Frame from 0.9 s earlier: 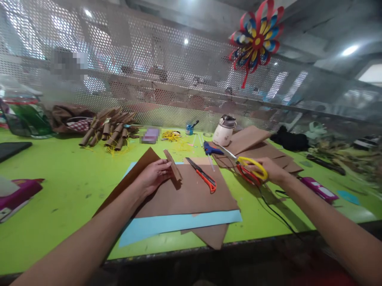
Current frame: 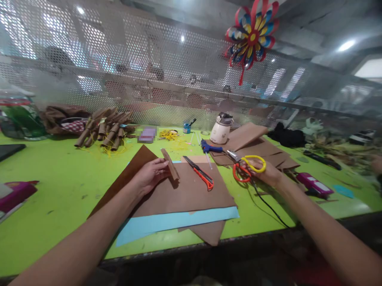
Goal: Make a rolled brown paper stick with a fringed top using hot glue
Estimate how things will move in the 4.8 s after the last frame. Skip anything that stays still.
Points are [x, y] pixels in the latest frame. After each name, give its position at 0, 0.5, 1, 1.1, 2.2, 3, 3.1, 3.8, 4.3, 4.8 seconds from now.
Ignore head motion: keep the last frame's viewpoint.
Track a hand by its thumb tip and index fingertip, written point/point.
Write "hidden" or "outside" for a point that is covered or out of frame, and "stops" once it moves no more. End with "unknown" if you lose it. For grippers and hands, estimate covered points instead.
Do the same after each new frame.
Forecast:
folded brown paper strip: [170, 164] [171, 165] [171, 164] [171, 165] [171, 166] [159, 152] [160, 153] [165, 155] [166, 154] [168, 157]
red and yellow handled scissors: [243, 164] [243, 169] [241, 168] [241, 169] [259, 155] [205, 180] stops
large brown paper sheet: [133, 173] [133, 174] [133, 173] [132, 173] [125, 178] [117, 176] [118, 175] [121, 174] [120, 173] [122, 176]
left hand: [169, 165]/[169, 162] [170, 165]/[170, 162] [170, 165]/[170, 163] [170, 165]/[170, 163] [170, 164]/[169, 163] [159, 154]/[158, 149] [160, 154]/[159, 149] [164, 155]/[159, 149] [164, 155]/[160, 148] [168, 159]/[164, 148]
right hand: [248, 163]/[244, 164] [263, 165]/[261, 165] [249, 173]/[246, 172] [252, 177]/[247, 173] [249, 156]/[251, 149] [199, 184]/[198, 169] [198, 186]/[196, 171] [199, 188]/[199, 174] stops

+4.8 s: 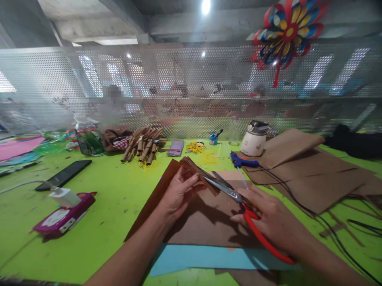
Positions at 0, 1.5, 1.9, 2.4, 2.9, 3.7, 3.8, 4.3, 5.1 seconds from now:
folded brown paper strip: [201, 175] [207, 183] [209, 185] [210, 186] [209, 186] [211, 186] [211, 187] [208, 185] [200, 188]
red and yellow handled scissors: [242, 203] [238, 206] [236, 207] [235, 206] [234, 207] [234, 207] [234, 208] [238, 205] [253, 199]
large brown paper sheet: [158, 195] [165, 197] [164, 197] [166, 198] [165, 198] [166, 198] [166, 198] [164, 198] [162, 191]
left hand: [200, 177]/[195, 163] [205, 181]/[201, 163] [207, 184]/[204, 169] [207, 184]/[204, 169] [207, 185]/[205, 169] [208, 184]/[204, 167] [207, 185]/[205, 168] [206, 184]/[204, 166] [199, 189]/[207, 181]
right hand: [236, 214]/[235, 197] [231, 216]/[229, 199] [228, 213]/[226, 197] [228, 215]/[226, 199] [228, 215]/[224, 200] [228, 212]/[226, 198] [228, 212]/[225, 199] [230, 209]/[228, 196] [244, 184]/[240, 182]

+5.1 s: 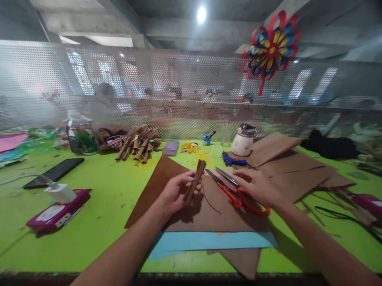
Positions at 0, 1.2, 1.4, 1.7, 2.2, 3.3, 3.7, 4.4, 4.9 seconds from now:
folded brown paper strip: [195, 181] [210, 176] [210, 174] [210, 177] [203, 177] [203, 179] [213, 190] [208, 209] [209, 185]
red and yellow handled scissors: [241, 190] [256, 186] stops
large brown paper sheet: [158, 187] [161, 188] [161, 188] [158, 188] [180, 199] stops
left hand: [194, 182]/[201, 175] [204, 180]/[208, 173] [207, 185]/[202, 169] [200, 176]/[199, 169] [199, 173]/[201, 177] [209, 183]/[213, 185] [218, 195]/[227, 188] [217, 195]/[222, 203] [218, 188]/[220, 184]
right hand: [233, 178]/[230, 177] [224, 172]/[229, 174] [223, 173]/[226, 175] [218, 177]/[221, 179] [210, 190]/[214, 191] [213, 183]/[212, 181] [215, 190]/[215, 188] [218, 188]/[219, 189] [217, 179]/[212, 175]

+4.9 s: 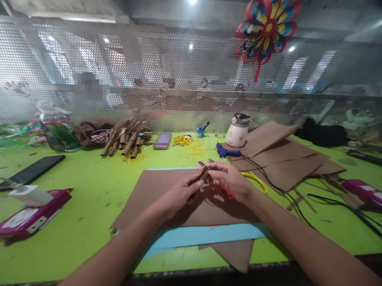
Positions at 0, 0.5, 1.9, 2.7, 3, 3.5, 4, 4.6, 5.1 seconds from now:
folded brown paper strip: [200, 180] [201, 183] [198, 182] [186, 175] [177, 171] [177, 171] [178, 172] [180, 174] hidden
yellow string: hidden hidden hidden hidden hidden [193, 152] [205, 157] [198, 176] [185, 191]
left hand: [209, 183]/[212, 178] [208, 186]/[210, 189] [205, 181]/[206, 191] [190, 173]/[192, 178] [179, 172]/[183, 173] [179, 173]/[181, 172] [181, 173]/[183, 171] [184, 174]/[186, 174] unknown
right hand: [209, 173]/[204, 169] [209, 178]/[207, 176] [208, 173]/[210, 169] [204, 151]/[204, 154] [190, 152]/[192, 151] [191, 147]/[192, 146] [204, 155]/[207, 157] [201, 170]/[206, 171] [185, 194]/[189, 192]

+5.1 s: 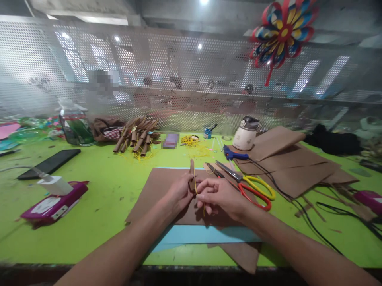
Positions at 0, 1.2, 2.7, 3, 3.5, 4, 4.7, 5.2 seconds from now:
folded brown paper strip: hidden [189, 177] [188, 169] [195, 169] [195, 167] [188, 165] [186, 166] [192, 172]
yellow string: [196, 189] [193, 190] [188, 208] [189, 208] [190, 198] [190, 200] [185, 207] [186, 214]
right hand: [197, 192]/[199, 190] [196, 218]/[195, 216] [203, 247]/[201, 249] [217, 165]/[209, 162] [206, 164]/[205, 170] [199, 181]/[196, 187] [193, 262]/[198, 256] [238, 154]/[237, 159]

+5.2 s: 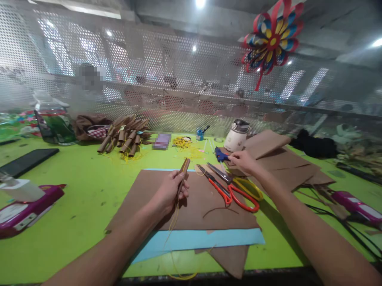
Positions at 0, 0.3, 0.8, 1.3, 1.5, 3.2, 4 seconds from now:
folded brown paper strip: [182, 175] [182, 174] [179, 175] [179, 175] [179, 175] [178, 177] [172, 170]
blue hot glue gun: [223, 156] [221, 156] [223, 152] [245, 128] [242, 137] [287, 91] [208, 163]
yellow string: [174, 220] [173, 219] [172, 217] [173, 217] [174, 219] [176, 212] [173, 207]
large brown paper sheet: [168, 199] [168, 199] [168, 199] [168, 199] [168, 199] [152, 193] [144, 182]
left hand: [185, 175]/[186, 176] [184, 174]/[186, 176] [182, 173]/[183, 176] [181, 173]/[183, 175] [182, 173]/[183, 176] [182, 179]/[185, 180] [174, 171]/[176, 170]
right hand: [228, 157]/[227, 162] [223, 161]/[223, 155] [224, 154]/[225, 149] [242, 137]/[246, 128] [238, 142]/[235, 141] [281, 92]/[273, 103] [202, 171]/[200, 166]

